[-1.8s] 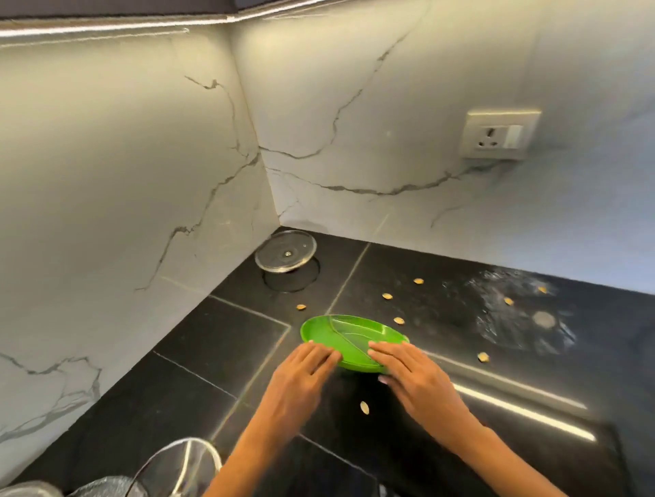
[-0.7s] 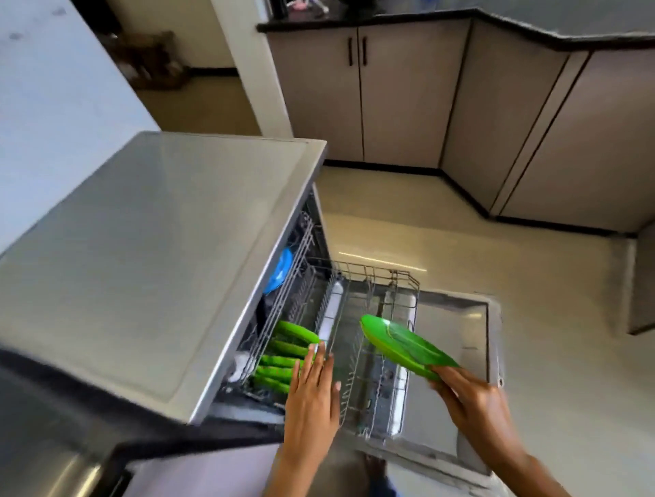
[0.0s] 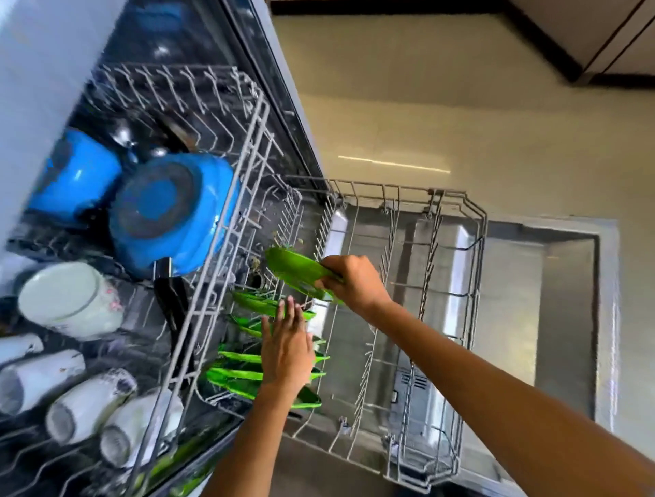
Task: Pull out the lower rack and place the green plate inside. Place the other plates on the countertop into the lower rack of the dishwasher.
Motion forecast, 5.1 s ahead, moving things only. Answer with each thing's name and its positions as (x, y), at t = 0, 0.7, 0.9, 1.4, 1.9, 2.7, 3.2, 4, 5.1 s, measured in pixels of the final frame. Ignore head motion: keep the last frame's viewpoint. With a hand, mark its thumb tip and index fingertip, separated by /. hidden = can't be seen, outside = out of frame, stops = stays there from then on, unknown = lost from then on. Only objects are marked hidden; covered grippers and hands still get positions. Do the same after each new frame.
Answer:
green plastic plate: (303, 275) (271, 279) (267, 285) (278, 287) stops
left hand: (308, 324)/(296, 294) (300, 353)/(294, 312) (300, 355)/(294, 312) (313, 343)/(308, 318) unknown
right hand: (318, 282)/(317, 273) (287, 284)/(278, 273) (294, 291)/(278, 278) (349, 329)/(337, 320) unknown

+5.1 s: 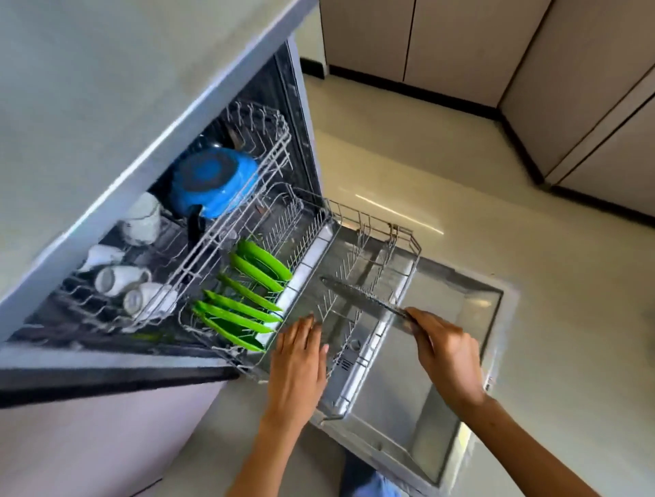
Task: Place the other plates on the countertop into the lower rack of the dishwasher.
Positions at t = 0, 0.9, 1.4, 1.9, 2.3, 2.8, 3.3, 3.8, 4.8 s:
grey speckled plate: (370, 302) (282, 227) (284, 222) (283, 227) (279, 237) (276, 236) (282, 225) stops
left hand: (324, 343)/(319, 331) (278, 283)/(273, 260) (271, 294)/(269, 269) (271, 296)/(269, 270) (271, 298)/(270, 271) (277, 281)/(277, 257) (235, 348)/(233, 332) unknown
right hand: (414, 319)/(407, 313) (297, 222)/(296, 223) (298, 216)/(299, 220) (298, 220)/(299, 224) (292, 226)/(290, 230) (303, 240)/(295, 230) (296, 330)/(283, 319) unknown

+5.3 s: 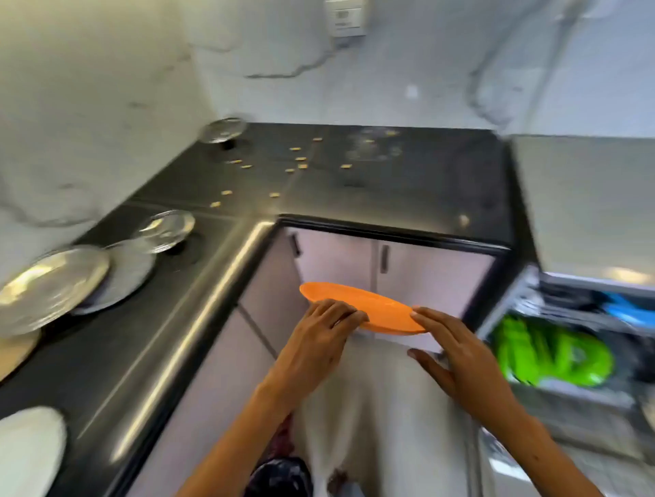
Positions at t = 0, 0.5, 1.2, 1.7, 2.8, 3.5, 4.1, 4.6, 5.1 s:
orange plate: (366, 307) outside outside outside (648, 370) (631, 364) (638, 375) stops
left hand: (346, 323)/(363, 312) outside (637, 398)/(652, 391) (629, 387)/(649, 380) (574, 373)/(611, 374) (579, 376)/(614, 377) (608, 380)/(630, 378) (629, 372)/(621, 365) (362, 299)/(347, 292)
right hand: (411, 345)/(411, 314) outside outside outside (652, 375)/(654, 378) (650, 383)/(651, 367) (652, 426)/(651, 419) outside (436, 286)/(423, 269)

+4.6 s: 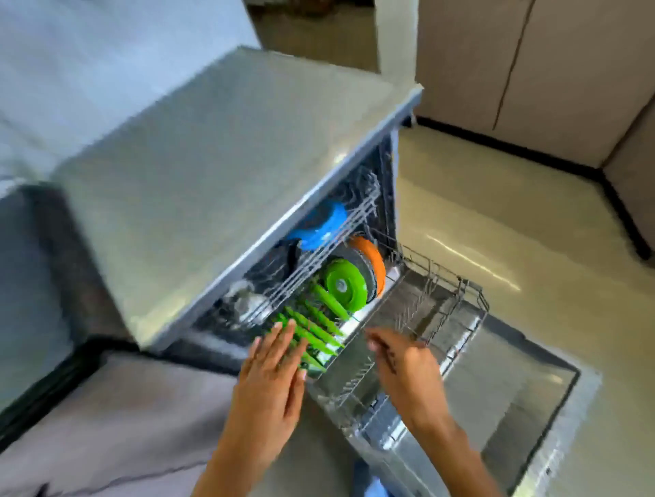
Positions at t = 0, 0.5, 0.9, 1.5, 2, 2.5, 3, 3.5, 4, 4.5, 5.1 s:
tan speckled plate: hidden hidden hidden hidden hidden hidden hidden hidden outside (472, 275) (420, 230)

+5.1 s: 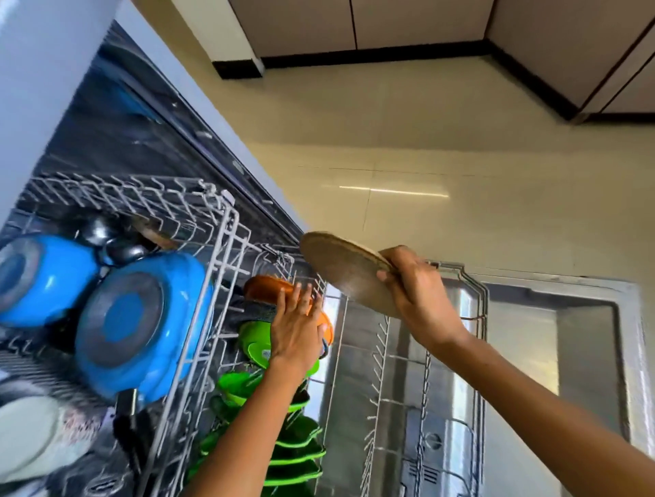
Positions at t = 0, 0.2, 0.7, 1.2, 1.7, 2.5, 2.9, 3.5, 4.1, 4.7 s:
tan speckled plate: (355, 274) (336, 261) (307, 274) (298, 286) (291, 286) (269, 274) stops
left hand: (326, 315)/(320, 283) (316, 346)/(310, 318) (306, 361)/(305, 321) (305, 378)/(306, 321) (304, 370)/(308, 320) outside unknown
right hand: (382, 273)/(376, 266) (359, 251)/(355, 246) (317, 257)/(315, 251) (310, 282)/(293, 251) (304, 275)/(294, 261) outside unknown

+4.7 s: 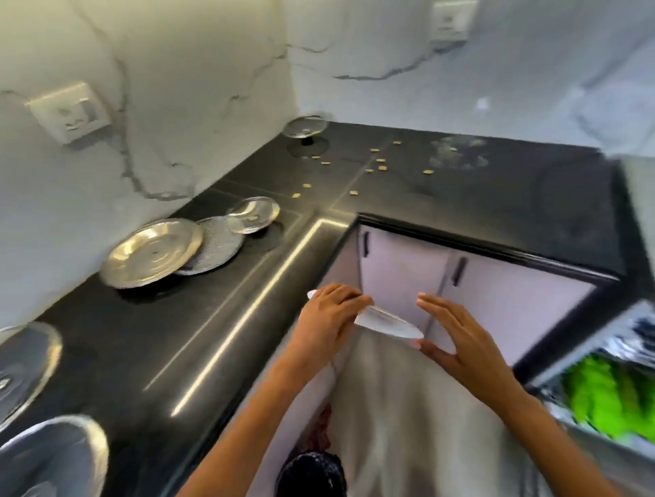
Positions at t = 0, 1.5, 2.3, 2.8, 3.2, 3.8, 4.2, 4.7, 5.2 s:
off-white plate: (372, 318) outside outside outside outside outside outside outside hidden
left hand: (357, 305)/(369, 302) outside outside outside outside outside outside (616, 368)/(590, 342) (285, 331)/(276, 315)
right hand: (414, 339)/(417, 302) outside outside outside outside outside outside outside (331, 287)/(322, 273)

